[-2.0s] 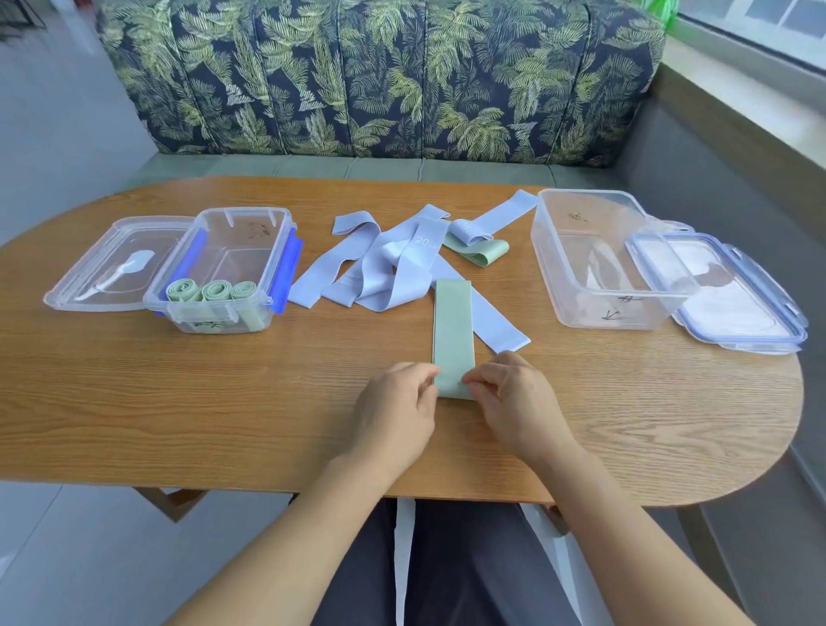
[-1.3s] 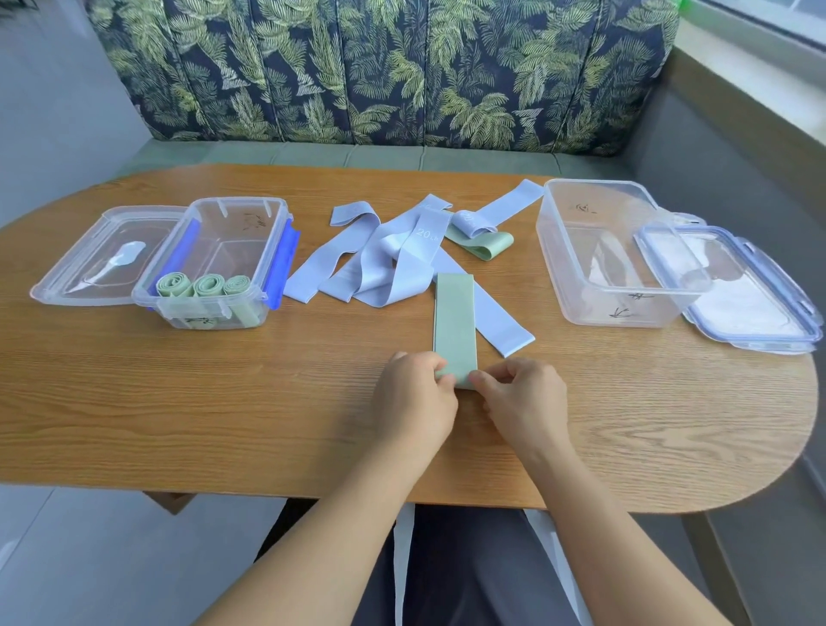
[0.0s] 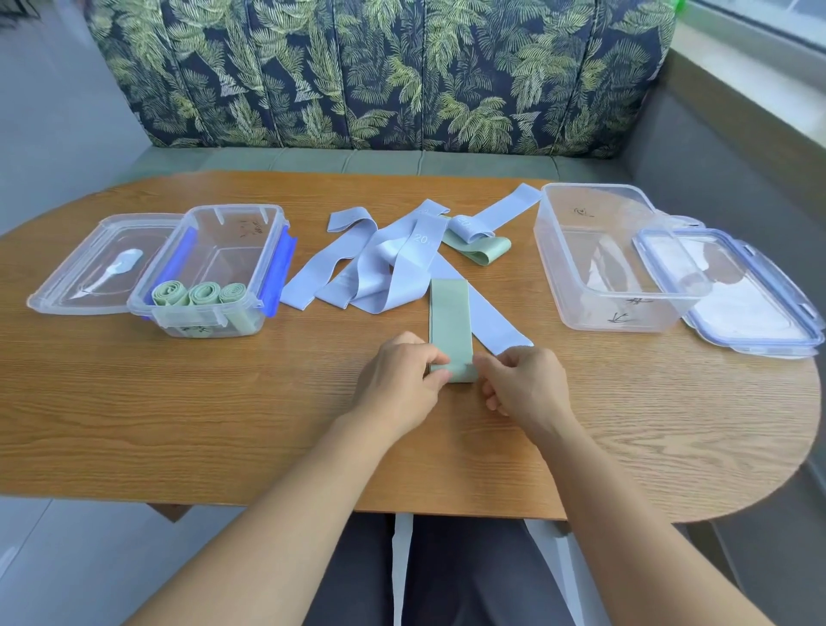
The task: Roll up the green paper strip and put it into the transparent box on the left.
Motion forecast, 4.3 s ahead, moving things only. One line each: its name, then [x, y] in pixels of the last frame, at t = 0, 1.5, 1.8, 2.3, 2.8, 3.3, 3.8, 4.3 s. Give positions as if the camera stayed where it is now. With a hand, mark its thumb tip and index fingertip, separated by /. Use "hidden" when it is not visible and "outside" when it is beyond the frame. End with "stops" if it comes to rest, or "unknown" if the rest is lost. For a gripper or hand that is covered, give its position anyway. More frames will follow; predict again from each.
green paper strip: [450, 330] [469, 380] [469, 376] [471, 368] [471, 364] [472, 368] [474, 362] [471, 361]
left hand: [446, 366]/[447, 356] [434, 413]/[453, 413] [443, 394]/[449, 400] [447, 366]/[448, 383] [431, 373]/[433, 406] [434, 395]/[456, 386] [456, 376]/[455, 355] [449, 351]/[453, 357]
right hand: [477, 357]/[482, 385] [486, 401]/[485, 413] [484, 388]/[489, 415] [488, 361]/[492, 381] [492, 383]/[489, 409] [492, 391]/[484, 409] [492, 366]/[493, 383] [495, 361]/[487, 385]

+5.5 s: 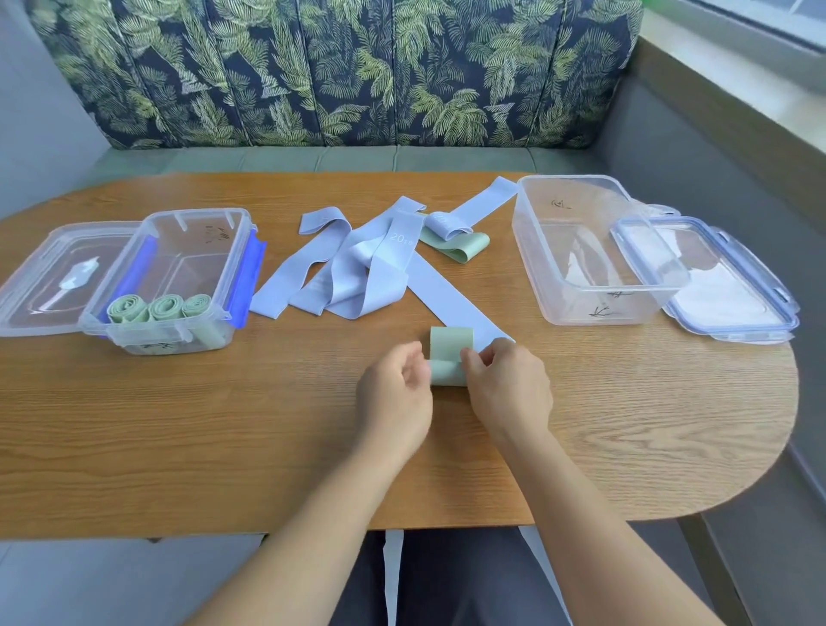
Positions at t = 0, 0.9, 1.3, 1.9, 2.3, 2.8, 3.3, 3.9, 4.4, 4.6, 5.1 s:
green paper strip: [449, 358] [451, 357] [450, 355] [449, 344] [447, 338] [443, 336] [348, 372] [320, 379] [315, 380] [313, 388] [313, 388]
left hand: [418, 361]/[424, 341] [422, 362]/[429, 353] [435, 362]/[430, 339] [438, 333]/[432, 324] [449, 341]/[444, 328] [437, 346]/[436, 330] [355, 390]/[355, 366] [332, 389]/[325, 379] [326, 391]/[317, 366] [206, 313]/[216, 303] [217, 297]/[198, 294]
right hand: [474, 347]/[481, 368] [485, 367]/[474, 385] [476, 358]/[470, 373] [466, 323]/[477, 360] [473, 317]/[479, 339] [463, 342]/[459, 325] [363, 367]/[356, 351] [327, 371]/[327, 360] [334, 370]/[328, 381] [330, 364]/[328, 375] [322, 369]/[327, 371]

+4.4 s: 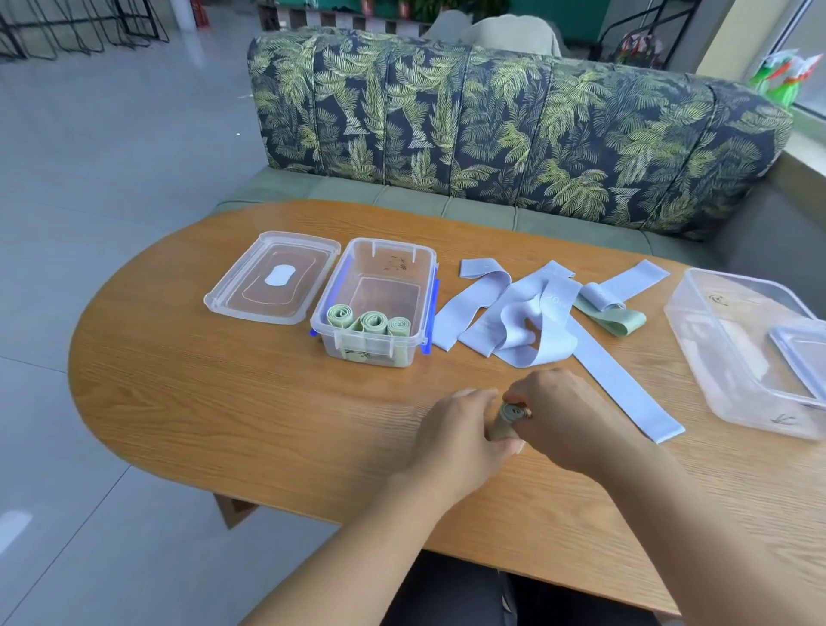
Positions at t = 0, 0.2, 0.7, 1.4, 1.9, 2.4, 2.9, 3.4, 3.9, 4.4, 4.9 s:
green paper strip: [508, 419] [507, 427] [505, 425] [426, 272] [406, 317] [405, 326] [403, 325] [403, 326] [404, 326] [405, 328] [407, 333]
left hand: [522, 433]/[507, 406] [435, 338]/[443, 331] [418, 323]/[398, 315] [406, 335]/[402, 327] [406, 336]/[399, 332] [401, 337]/[404, 333] [400, 341]/[394, 326] [398, 337]/[391, 314] [390, 335]/[395, 316] [400, 314]/[396, 323] [397, 321]/[401, 325]
right hand: [526, 414]/[525, 424] [526, 408]/[526, 419] [517, 411]/[519, 413] [445, 263]/[446, 267] [409, 303]/[409, 302] [400, 320]/[404, 305] [399, 323]/[400, 311] [392, 329]/[396, 315] [406, 310]/[409, 310] [397, 299]/[410, 307] [406, 319]/[406, 314]

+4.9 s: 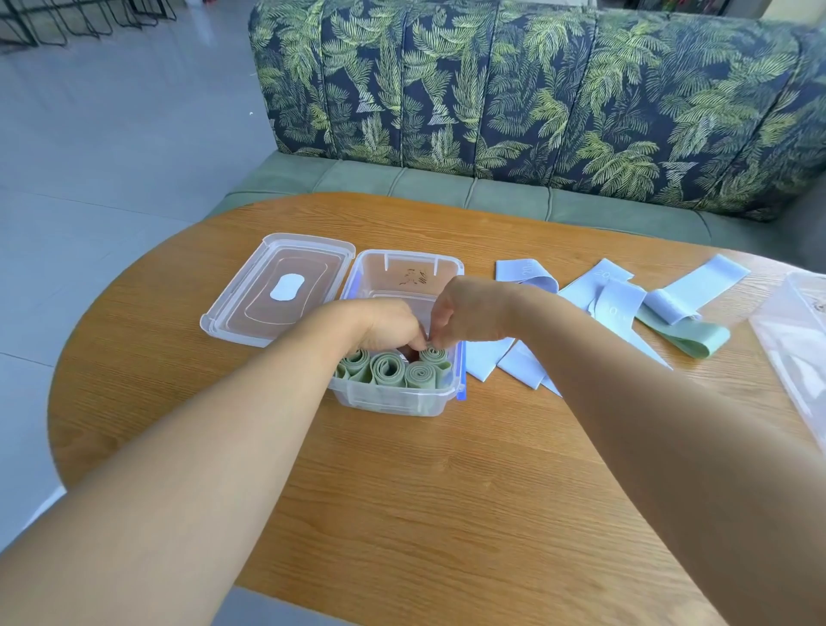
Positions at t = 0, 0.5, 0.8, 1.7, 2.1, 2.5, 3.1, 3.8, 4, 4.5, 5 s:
green paper strip: [690, 334] [690, 334] [690, 334] [690, 334] [690, 334] [683, 325] outside outside outside outside outside
left hand: [424, 347]/[428, 348] [426, 340]/[428, 354] [425, 346]/[428, 355] [529, 393]/[538, 343] [641, 428]/[654, 361] [647, 396]/[648, 356] [629, 371]/[631, 355] [763, 228]/[797, 252] [807, 295]/outside outside outside
right hand: [435, 347]/[435, 338] [438, 345]/[432, 334] [437, 327]/[437, 332] [662, 319]/[651, 325] [762, 382]/[745, 394] [720, 338]/[710, 317] outside outside/[824, 330] outside outside outside

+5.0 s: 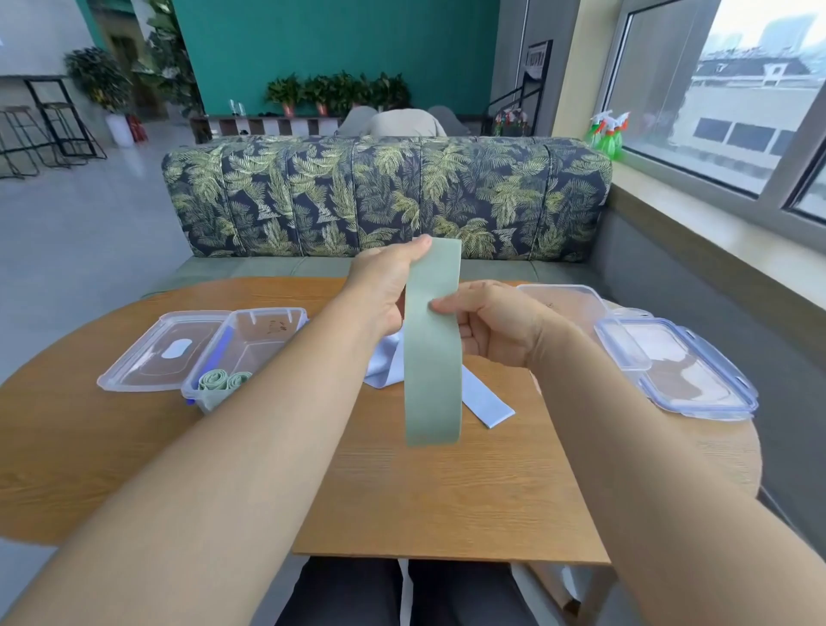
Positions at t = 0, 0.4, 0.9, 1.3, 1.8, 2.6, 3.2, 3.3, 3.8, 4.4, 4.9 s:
green paper strip: [432, 342] [445, 395] [447, 406] stops
left hand: [431, 244]/[431, 255] [443, 309]/[442, 310] [430, 315]/[425, 309] [423, 392]/[427, 382] [430, 393]/[441, 397] [455, 489]/[453, 489] [454, 470]/[450, 472] [456, 469]/[451, 475] [446, 487]/[444, 492] [450, 480]/[447, 487] [450, 461]/[447, 466]
right hand: [431, 309]/[419, 307] [449, 355]/[440, 355] [472, 360]/[455, 355] [484, 409]/[476, 408] [484, 410]/[478, 395] [464, 492]/[463, 502] [466, 479]/[479, 479] [467, 480]/[478, 480] [468, 480]/[480, 479] [468, 498]/[466, 493] [473, 475]/[477, 487]

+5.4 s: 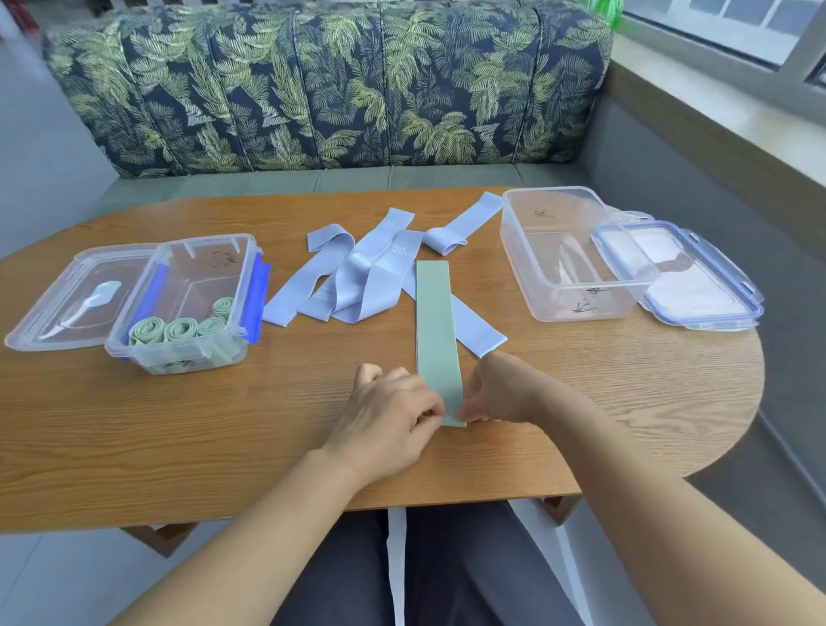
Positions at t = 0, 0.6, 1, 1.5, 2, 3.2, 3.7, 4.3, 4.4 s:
left hand: [441, 414]/[437, 420] [443, 407]/[445, 402] [438, 402]/[436, 407] [436, 390]/[424, 401] [431, 394]/[422, 405] [420, 395]/[416, 387] [426, 405]/[411, 395] [420, 400]/[411, 402] [419, 400]/[411, 401]
right hand: [464, 415]/[479, 414] [457, 417]/[452, 412] [464, 405]/[454, 410] [466, 399]/[460, 401] [469, 404]/[467, 401] [461, 402]/[468, 408] [464, 409]/[469, 425] [454, 381]/[472, 414] [458, 383]/[471, 417]

